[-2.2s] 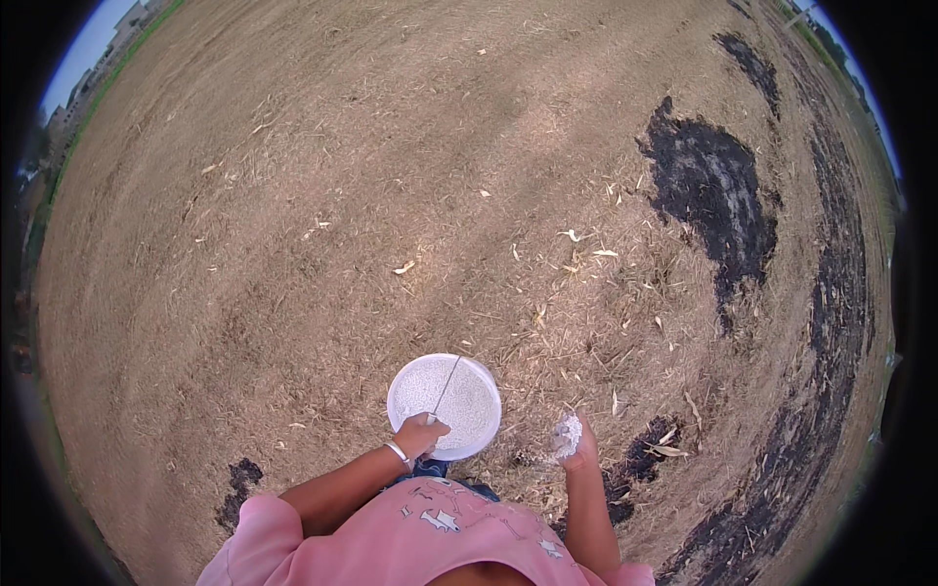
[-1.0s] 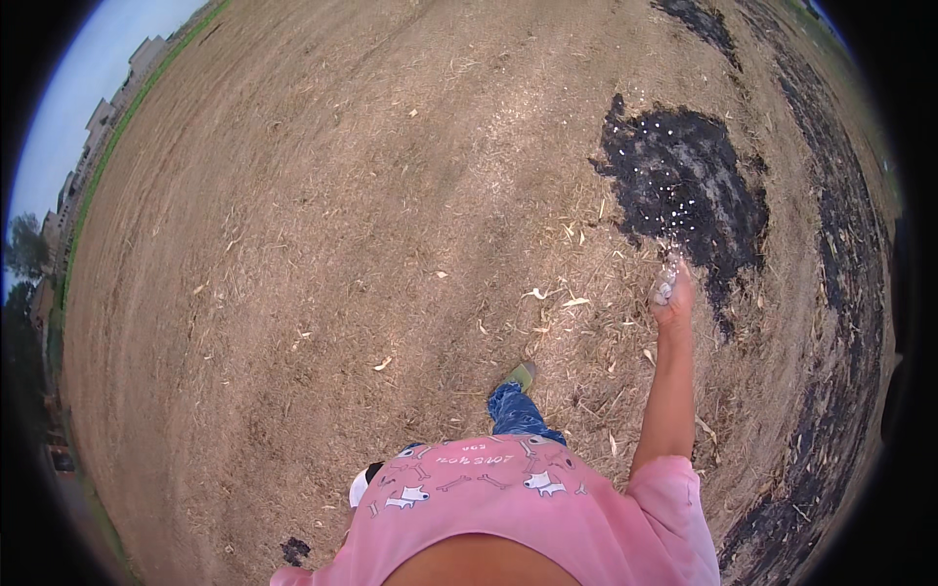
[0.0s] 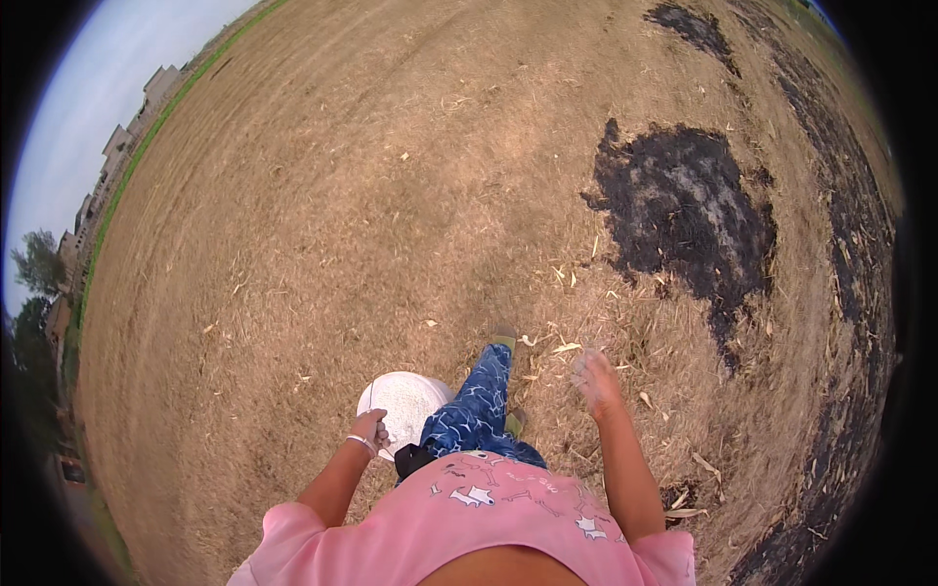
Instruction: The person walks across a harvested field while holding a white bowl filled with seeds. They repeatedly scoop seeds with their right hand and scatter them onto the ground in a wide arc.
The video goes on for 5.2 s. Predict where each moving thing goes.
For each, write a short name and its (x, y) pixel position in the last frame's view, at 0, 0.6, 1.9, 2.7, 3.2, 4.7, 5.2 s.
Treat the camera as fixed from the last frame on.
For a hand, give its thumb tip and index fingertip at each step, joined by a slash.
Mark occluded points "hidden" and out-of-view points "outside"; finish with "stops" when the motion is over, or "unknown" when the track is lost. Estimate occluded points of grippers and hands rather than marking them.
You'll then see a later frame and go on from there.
white plastic bucket of granules: (403, 413) (472, 396) (424, 327) (370, 291) (415, 280) (548, 218) (459, 229)
left hand: (385, 411)/(380, 417) (484, 415)/(476, 418) (429, 330)/(422, 337) (353, 295)/(347, 301) (397, 288)/(390, 292) (526, 213)/(516, 210) (426, 218)/(418, 221)
right hand: (587, 358)/(586, 349) (481, 399)/(496, 380) (593, 252)/(585, 256) (629, 262)/(624, 258) (629, 271)/(623, 271) (621, 250)/(612, 253) (721, 207)/(714, 207)

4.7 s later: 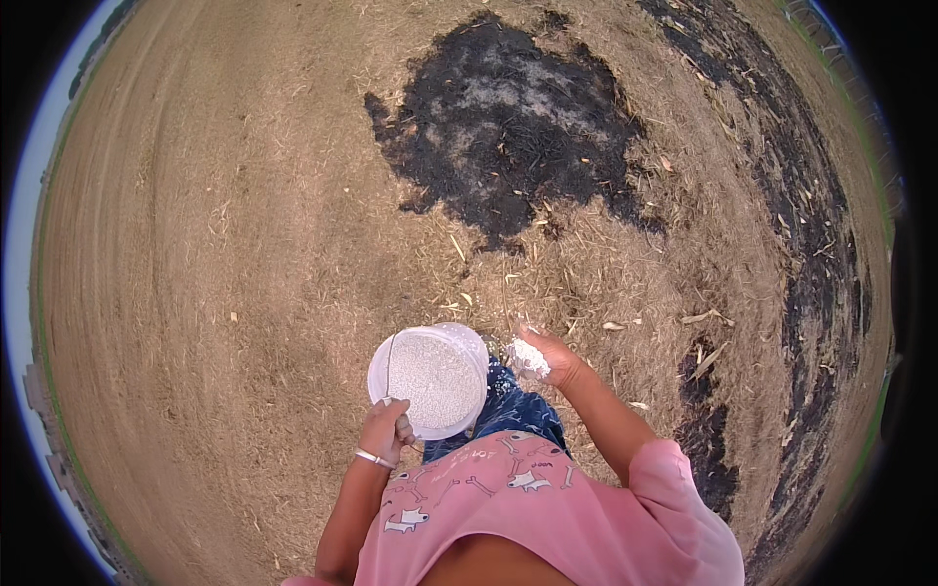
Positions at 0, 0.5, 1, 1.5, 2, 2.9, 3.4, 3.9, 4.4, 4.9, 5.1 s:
white plastic bucket of granules: (428, 382) (357, 417) (349, 376) (342, 334) (337, 293) (386, 75) (391, 35) (348, 40) (273, 133) (291, 199) (307, 181)
left hand: (406, 403)/(396, 410) (328, 443)/(328, 455) (334, 430)/(335, 440) (332, 388)/(333, 397) (309, 310)/(309, 317) (389, 79)/(383, 86) (412, 24)/(410, 35) (348, 40)/(341, 47) (272, 141)/(270, 146) (277, 214)/(277, 214) (296, 200)/(296, 199)
right hand: (518, 327)/(511, 334) (594, 171)/(586, 178) (718, 274)/(715, 269) (686, 249)/(684, 250) outside (394, 116)/(389, 95) (406, 102)/(410, 111) (440, 2)/(438, 8) outside outside outside

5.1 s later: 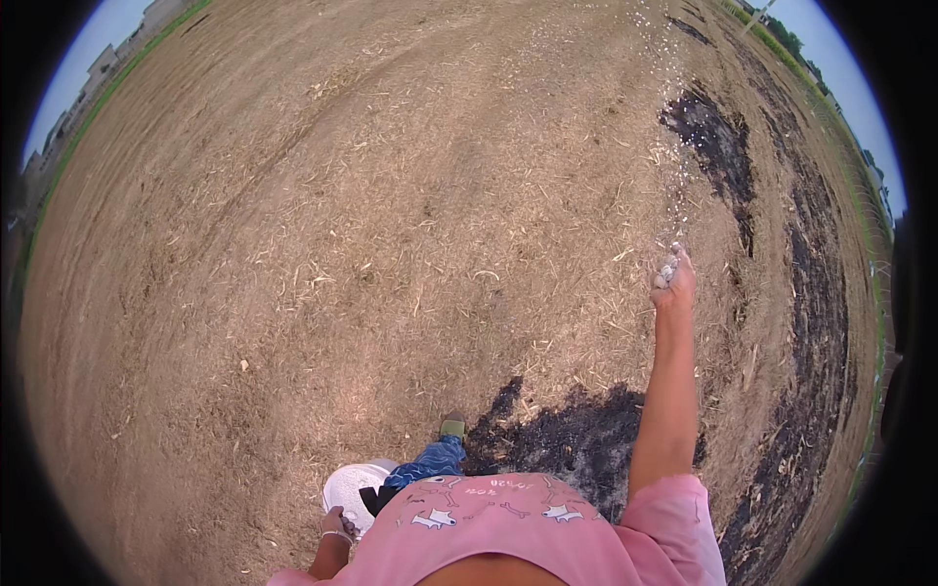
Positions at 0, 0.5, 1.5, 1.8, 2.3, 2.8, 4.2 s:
white plastic bucket of granules: (361, 498) (382, 458) (606, 404) (630, 412) (573, 397) (470, 417) (567, 326)
left hand: (339, 505)/(338, 513) (361, 463)/(361, 472) (612, 431)/(600, 430) (631, 426)/(622, 426) (558, 403)/(549, 403) (441, 413)/(437, 422) (553, 313)/(551, 319)
right hand: (680, 249)/(673, 244) (673, 316)/(655, 321) (555, 398)/(563, 398) (591, 401)/(582, 401) (722, 350)/(718, 348) (675, 492)/(673, 489) (791, 392)/(782, 391)

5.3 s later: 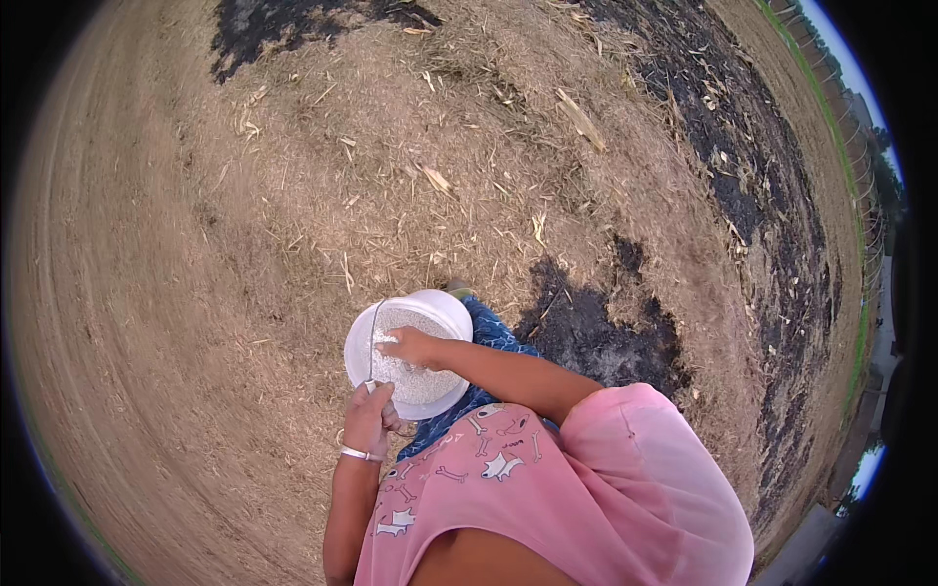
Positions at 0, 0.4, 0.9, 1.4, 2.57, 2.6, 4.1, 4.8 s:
white plastic bucket of granules: (406, 356) (360, 365) (343, 357) (362, 254) (246, 267) (240, 276) (241, 344) (163, 259)
left hand: (390, 387)/(384, 390) (348, 396)/(341, 406) (318, 391)/(317, 409) (359, 269)/(351, 284) (251, 276)/(251, 288) (246, 287)/(245, 299) (241, 343)/(246, 349) (126, 270)/(126, 278)
right hand: (378, 349)/(385, 347) (601, 232)/(602, 237) (529, 69)/(528, 74) (372, 220)/(370, 215) (300, 49)/(298, 56) (276, 43)/(274, 50) (181, 250)/(186, 242) (208, 236)/(217, 216)

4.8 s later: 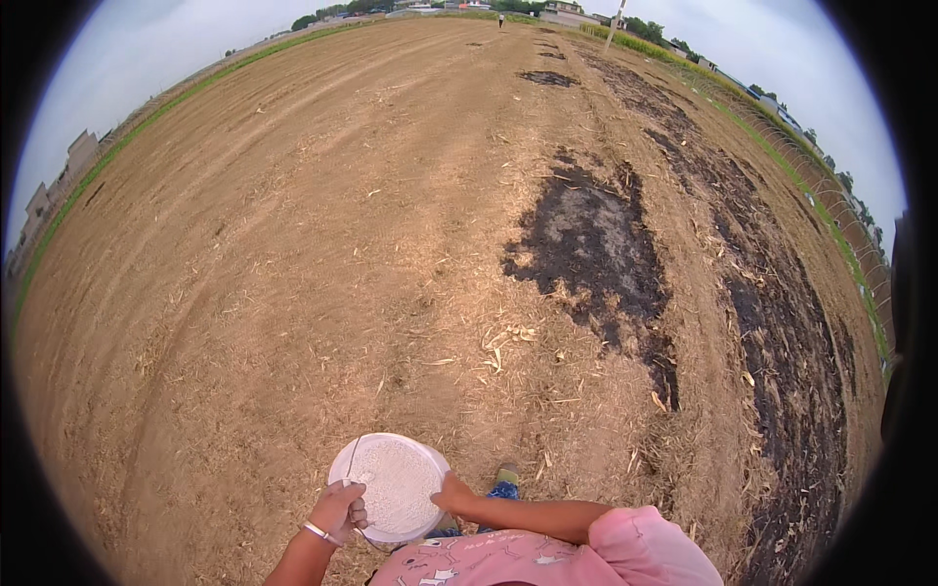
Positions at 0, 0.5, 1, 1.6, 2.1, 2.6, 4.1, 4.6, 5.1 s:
white plastic bucket of granules: (388, 486) (433, 490) (430, 480) (472, 481) (504, 483) (508, 461) (454, 349) (455, 286) (450, 259)
left hand: (363, 489)/(356, 493) (386, 508)/(371, 496) (380, 501)/(376, 484) (410, 501)/(402, 479) (450, 498)/(440, 477) (460, 481)/(447, 464) (437, 384)/(423, 382) (433, 310)/(416, 313) (432, 274)/(412, 276)
right hand: (432, 495)/(448, 479) (476, 501)/(493, 487) (474, 498)/(489, 486) (536, 505)/(525, 487) (536, 485)/(543, 457) (478, 451)/(472, 451) (551, 300)/(547, 300) (509, 235)/(506, 237) (452, 266)/(448, 259)

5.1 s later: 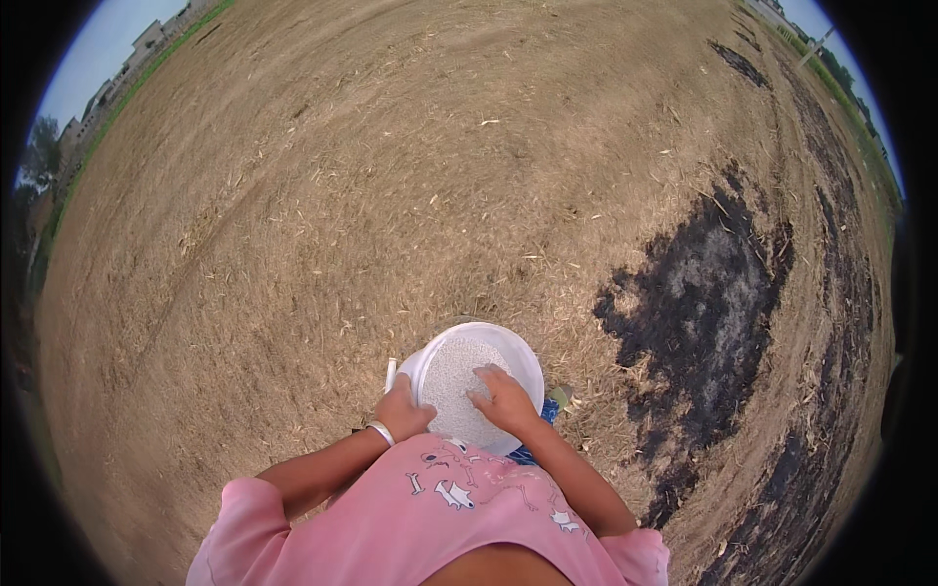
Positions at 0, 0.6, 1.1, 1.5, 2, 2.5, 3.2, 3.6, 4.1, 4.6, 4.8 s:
white plastic bucket of granules: (473, 387) (498, 382) (500, 357) (516, 350) (572, 334) (618, 324) (684, 329) (689, 295) (686, 268) (668, 233) (674, 228)
left hand: (430, 409)/(410, 387) (443, 401)/(433, 383) (454, 388)/(442, 370) (478, 378)/(466, 368) (535, 346)/(517, 334) (588, 330)/(573, 312) (662, 315)/(652, 300) (674, 282)/(664, 270) (672, 258)/(661, 248) (658, 234)/(645, 225) (660, 221)/(648, 214)
right hand: (475, 390)/(480, 368) (562, 357)/(550, 357) (725, 325)/(721, 326) (673, 454)/(668, 455) (751, 381)/(747, 377) (764, 402)/(755, 403) (670, 313)/(665, 312) (726, 424)/(721, 423) (827, 354)/(825, 351) (770, 391)/(761, 395) (841, 259)/(836, 262)

